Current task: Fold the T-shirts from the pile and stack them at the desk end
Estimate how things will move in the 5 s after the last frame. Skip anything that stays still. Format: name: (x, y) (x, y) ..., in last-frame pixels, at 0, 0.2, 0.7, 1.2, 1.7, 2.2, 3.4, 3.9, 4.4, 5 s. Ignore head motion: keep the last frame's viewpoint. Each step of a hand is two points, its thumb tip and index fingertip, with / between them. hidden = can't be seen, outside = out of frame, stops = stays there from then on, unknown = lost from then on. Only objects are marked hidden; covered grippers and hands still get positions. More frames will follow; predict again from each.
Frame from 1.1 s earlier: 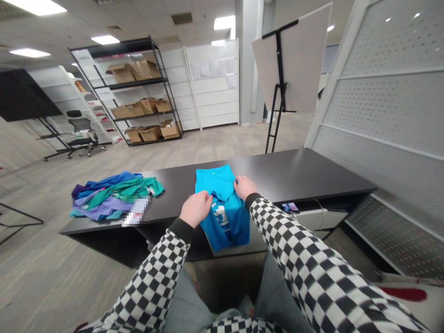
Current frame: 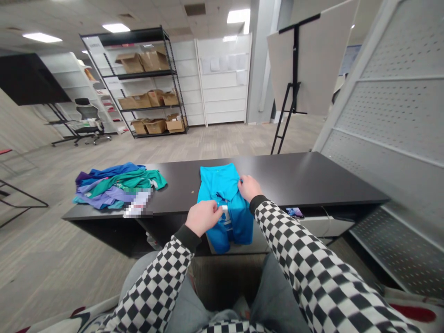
left hand: (217, 205)/(212, 212) (202, 182)/(203, 187) (204, 171)/(203, 167) (204, 166)/(203, 168) (220, 179)/(221, 172) (220, 180)/(219, 170) (216, 174)/(218, 167) (219, 179)/(220, 171) stops
right hand: (240, 181)/(240, 183) (242, 180)/(241, 182) (244, 184)/(245, 182) (241, 192)/(246, 190) (223, 201)/(229, 210) (215, 226)/(217, 224) (216, 224)/(214, 234) (218, 225)/(217, 233) (223, 225)/(221, 233) (221, 242)/(222, 242)

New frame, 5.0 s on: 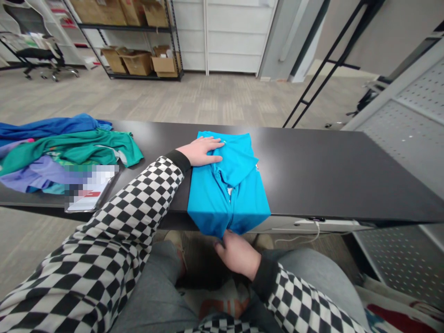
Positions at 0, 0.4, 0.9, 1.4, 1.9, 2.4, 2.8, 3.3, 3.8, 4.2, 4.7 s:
left hand: (222, 159)/(224, 144) (222, 158)/(223, 143) (223, 157)/(225, 143) (235, 181)/(243, 165) (235, 177)/(243, 164) (236, 177)/(242, 161) (236, 176)/(243, 161) (237, 173)/(241, 154) (229, 154)/(234, 140) (189, 237)/(192, 240) (196, 226)/(188, 234)
right hand: (216, 241)/(217, 238) (220, 230)/(222, 236) (225, 239)/(232, 242) (231, 223)/(235, 233) (234, 232)/(238, 239) (232, 237)/(236, 242) (227, 239)/(233, 241) (226, 244)/(231, 243) (250, 233)/(248, 234) (239, 234)/(237, 231) (237, 239)/(241, 231)

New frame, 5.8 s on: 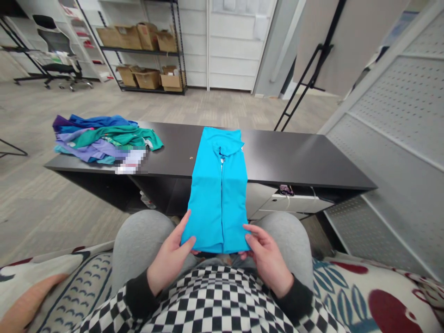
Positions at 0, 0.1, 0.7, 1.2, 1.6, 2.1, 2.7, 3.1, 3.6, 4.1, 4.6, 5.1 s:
turquoise T-shirt: (220, 190) (220, 189) (222, 155) (223, 142) (220, 152) (221, 151) (222, 150) (222, 150) (223, 161) (223, 164) stops
left hand: (199, 237)/(195, 216) (196, 243)/(200, 234) (193, 173)/(201, 172) (209, 120)/(216, 124) (207, 128)/(204, 121) (210, 125)/(209, 118) (219, 137)/(216, 130) (210, 156)/(218, 144) (200, 182)/(214, 175) (194, 182)/(210, 176) (209, 120)/(208, 122) (207, 128)/(207, 127)
right hand: (245, 234)/(243, 228) (250, 233)/(244, 231) (255, 176)/(252, 175) (242, 120)/(231, 126) (234, 131)/(235, 128) (238, 127)/(238, 120) (227, 138)/(230, 132) (235, 152)/(229, 138) (242, 183)/(230, 172) (247, 185)/(234, 178) (242, 123)/(245, 128) (237, 131)/(238, 131)

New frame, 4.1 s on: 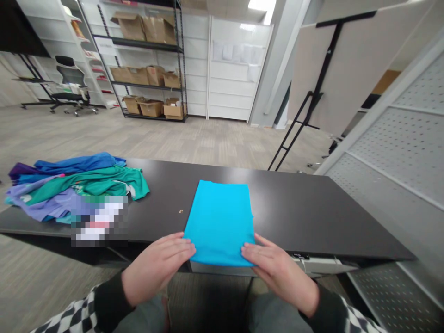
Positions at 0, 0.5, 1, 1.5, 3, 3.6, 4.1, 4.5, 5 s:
turquoise T-shirt: (221, 221) (219, 222) (217, 207) (215, 201) (207, 194) (208, 198) (198, 203) (199, 208) (197, 210)
left hand: (180, 258)/(203, 251) (204, 169)/(204, 168) (203, 167)/(203, 165) (216, 188)/(218, 176) (221, 190)/(219, 194) (209, 187)/(212, 179) (194, 198)/(183, 191) (189, 202)/(194, 191) (199, 205)/(192, 192)
right hand: (253, 264)/(235, 256) (243, 175)/(246, 178) (236, 171)/(237, 170) (213, 239)/(206, 222) (231, 199)/(234, 196) (237, 203)/(232, 203) (222, 220)/(220, 221) (204, 247)/(205, 246) (200, 265)/(204, 265)

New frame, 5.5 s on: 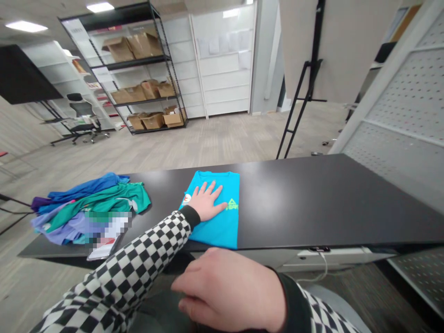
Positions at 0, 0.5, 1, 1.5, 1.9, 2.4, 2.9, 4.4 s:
turquoise T-shirt: (212, 207) (258, 197) (255, 198) (258, 196) (291, 189) (313, 184) (314, 184) (322, 184)
left hand: (227, 204)/(221, 186) (272, 187)/(255, 175) (216, 187)/(214, 180) (212, 188)/(213, 180) (213, 189)/(212, 181) (214, 191)/(212, 182) (215, 191)/(213, 182) (211, 187)/(213, 184)
right hand: (179, 309)/(190, 305) (201, 292)/(197, 280) (241, 184)/(247, 171) (233, 190)/(244, 176) (272, 182)/(279, 171) (291, 180)/(296, 169) (291, 180)/(297, 169) (320, 262)/(318, 268)

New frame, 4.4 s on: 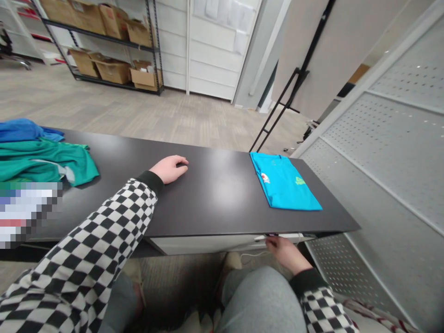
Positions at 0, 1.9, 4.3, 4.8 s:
royal blue T-shirt with white lettering: (26, 130) outside (126, 151) (168, 174)
left hand: (186, 167)/(188, 165) outside (27, 40)/(22, 60) (185, 184)/(179, 170)

